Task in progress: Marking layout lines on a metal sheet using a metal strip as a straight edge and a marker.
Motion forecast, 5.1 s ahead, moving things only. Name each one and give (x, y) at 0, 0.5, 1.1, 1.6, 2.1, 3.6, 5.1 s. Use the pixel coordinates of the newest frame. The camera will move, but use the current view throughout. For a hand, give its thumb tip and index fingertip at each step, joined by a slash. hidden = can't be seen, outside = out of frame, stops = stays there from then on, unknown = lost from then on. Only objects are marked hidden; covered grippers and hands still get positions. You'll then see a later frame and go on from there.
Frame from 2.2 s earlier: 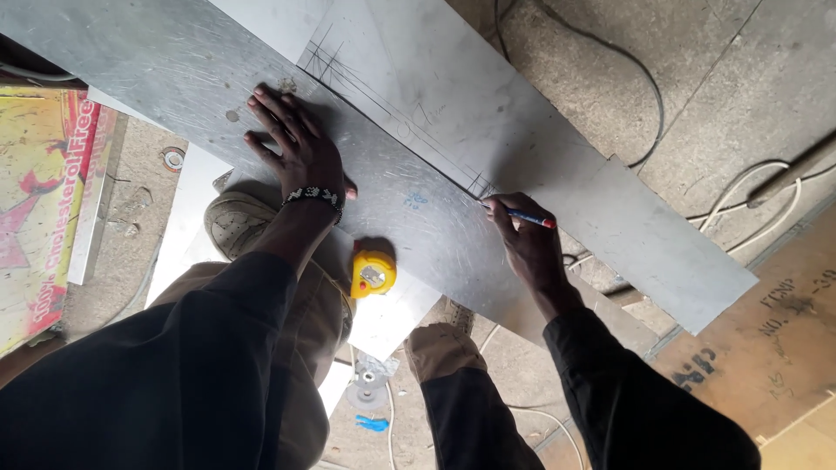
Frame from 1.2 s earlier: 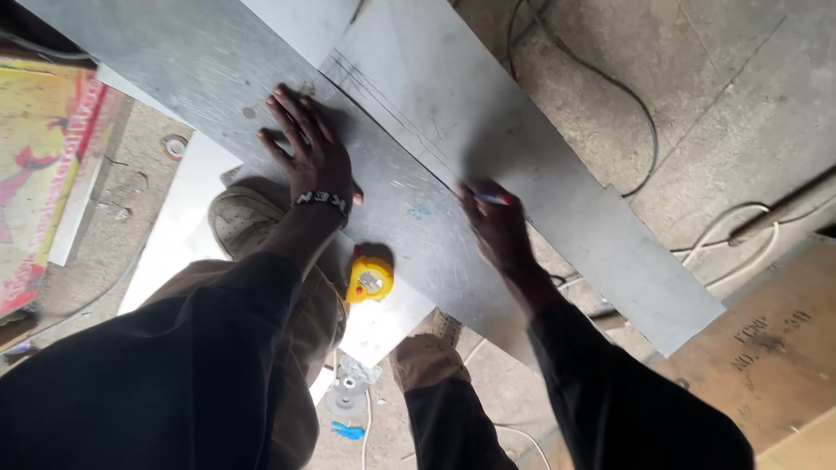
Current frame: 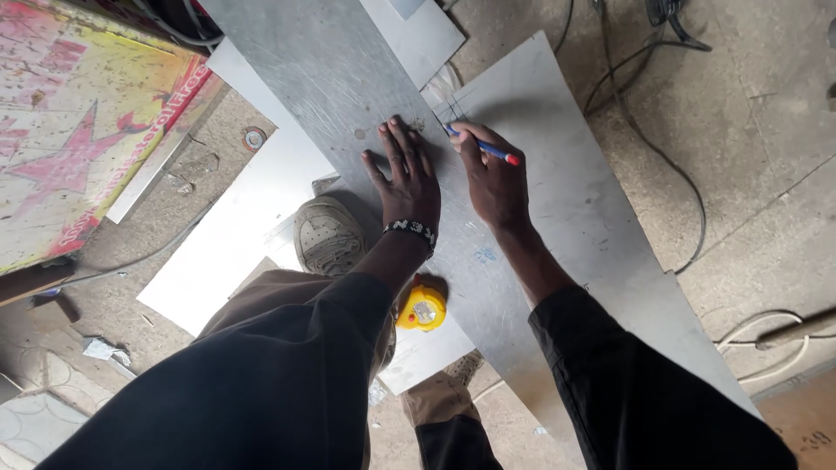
long metal straight-edge strip: (441, 222) (444, 221) (445, 220) (446, 224) (445, 221) (442, 215) (478, 279)
blue marker with red end: (486, 146) (482, 147) (481, 141) (510, 173) (512, 182) (580, 279) (654, 448)
yellow tape measure with red strap: (423, 309) (423, 309) (423, 309) (423, 309) (423, 309) (423, 309) (438, 318)
left hand: (415, 179)/(413, 135) (416, 182)/(414, 137) (414, 184)/(413, 137) (414, 186)/(415, 138) (413, 183)/(414, 137) (431, 232)/(413, 134) (428, 256)/(394, 253)
right hand: (466, 134)/(453, 126) (460, 130)/(450, 127) (455, 131)/(448, 132) (485, 174)/(485, 171) (487, 181)/(482, 173) (551, 259)/(542, 262) (640, 417)/(627, 429)

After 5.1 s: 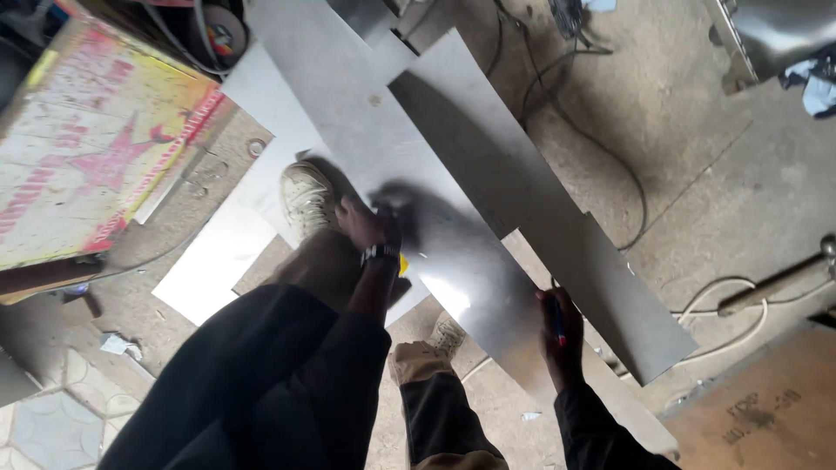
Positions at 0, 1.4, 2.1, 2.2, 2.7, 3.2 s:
long metal straight-edge strip: (411, 196) (285, 265) (284, 267) (285, 267) (281, 261) (355, 282)
blue marker with red end: (558, 317) (397, 347) (389, 347) (388, 349) (391, 357) (478, 451)
left hand: (385, 204)/(357, 202) (238, 229)/(229, 242) (280, 253)/(231, 191) (281, 253)/(233, 189) (274, 241)/(233, 185) (169, 260)/(170, 249)
right hand: (543, 293)/(538, 308) (378, 324)/(388, 341) (372, 324)/(378, 346) (370, 324)/(377, 347) (371, 330)/(377, 350) (459, 401)/(458, 429)

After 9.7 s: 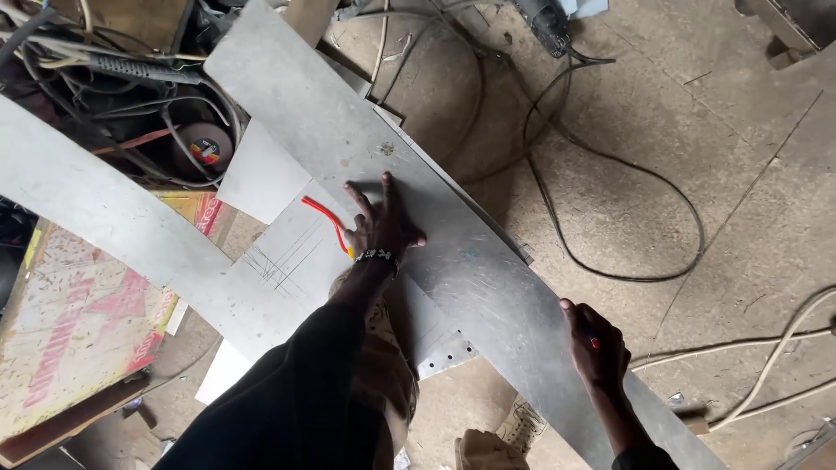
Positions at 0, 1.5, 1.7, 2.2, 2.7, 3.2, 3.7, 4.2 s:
blue marker with red end: (589, 337) (590, 327) (591, 327) (591, 325) (595, 323) (561, 261) (546, 269) (545, 265)
right hand: (569, 299)/(573, 336) (567, 298)/(569, 324) (567, 297)/(569, 325) (566, 297)/(567, 324) (572, 299)/(578, 311) (536, 256)/(535, 255) (524, 256)/(523, 261) (522, 253)/(525, 260)

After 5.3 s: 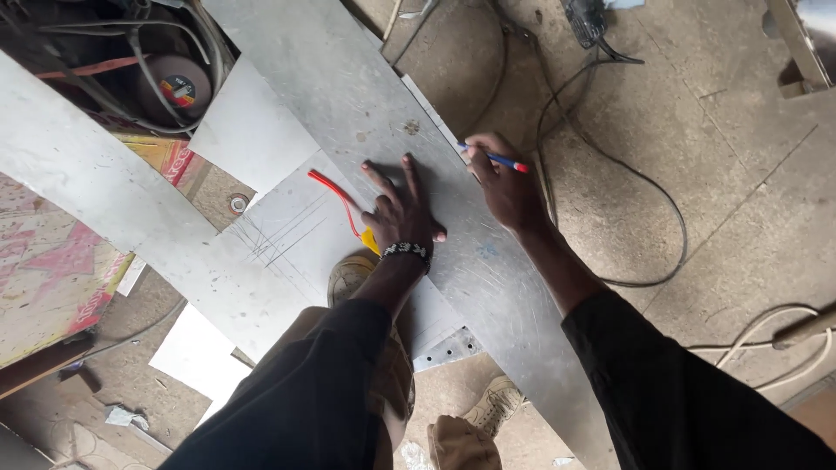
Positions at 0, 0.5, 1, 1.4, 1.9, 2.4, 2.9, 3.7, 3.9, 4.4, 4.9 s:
long metal straight-edge strip: (452, 228) (447, 229) (446, 228) (447, 225) (454, 228) (450, 233) (445, 245) (442, 253) (441, 254) (441, 250) (448, 247)
blue marker with red end: (496, 158) (431, 89) (471, 122) (491, 157) (519, 189) (621, 311) (575, 333) (577, 337) (577, 340) (575, 336) (581, 329)
left hand: (443, 240)/(404, 156) (440, 236)/(402, 153) (440, 233)/(402, 152) (439, 235)/(402, 154) (441, 236)/(403, 154) (442, 243)/(401, 159) (440, 257)/(389, 179) (437, 263)/(385, 186) (436, 263)/(385, 184) (434, 261)/(390, 183) (441, 257)/(388, 179)
right hand: (473, 151)/(466, 146) (416, 88)/(409, 88) (448, 124)/(450, 128) (468, 156)/(471, 162) (485, 182)/(489, 200) (602, 287)/(599, 279) (556, 315)/(555, 328) (554, 322)/(556, 343) (554, 323)/(557, 343) (555, 319)/(555, 338) (563, 314)/(563, 332)

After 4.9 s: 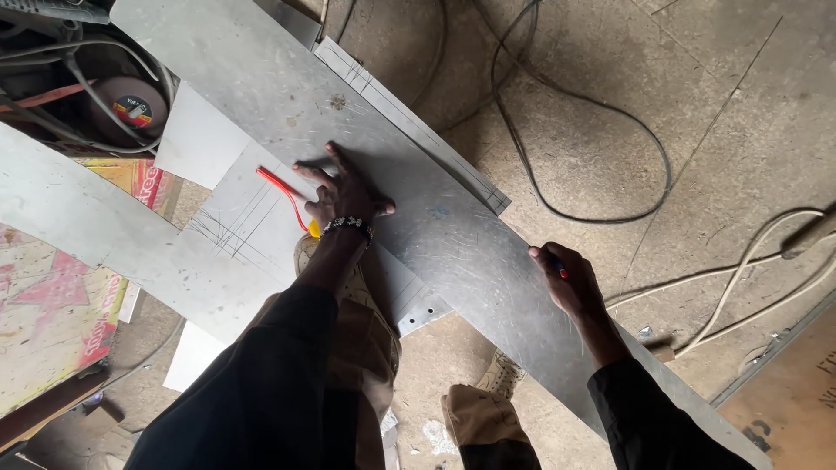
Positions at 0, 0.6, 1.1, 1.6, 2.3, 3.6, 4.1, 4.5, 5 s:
blue marker with red end: (555, 264) (556, 262) (558, 265) (555, 229) (509, 222) (494, 197) (487, 173) (413, 113) (378, 79)
right hand: (533, 253)/(539, 271) (533, 252)/(540, 271) (533, 251)/(536, 265) (520, 218)/(516, 211) (489, 213)/(489, 217) (474, 197)/(480, 205) (462, 180)/(466, 188) (393, 116)/(388, 115) (358, 78)/(358, 87)

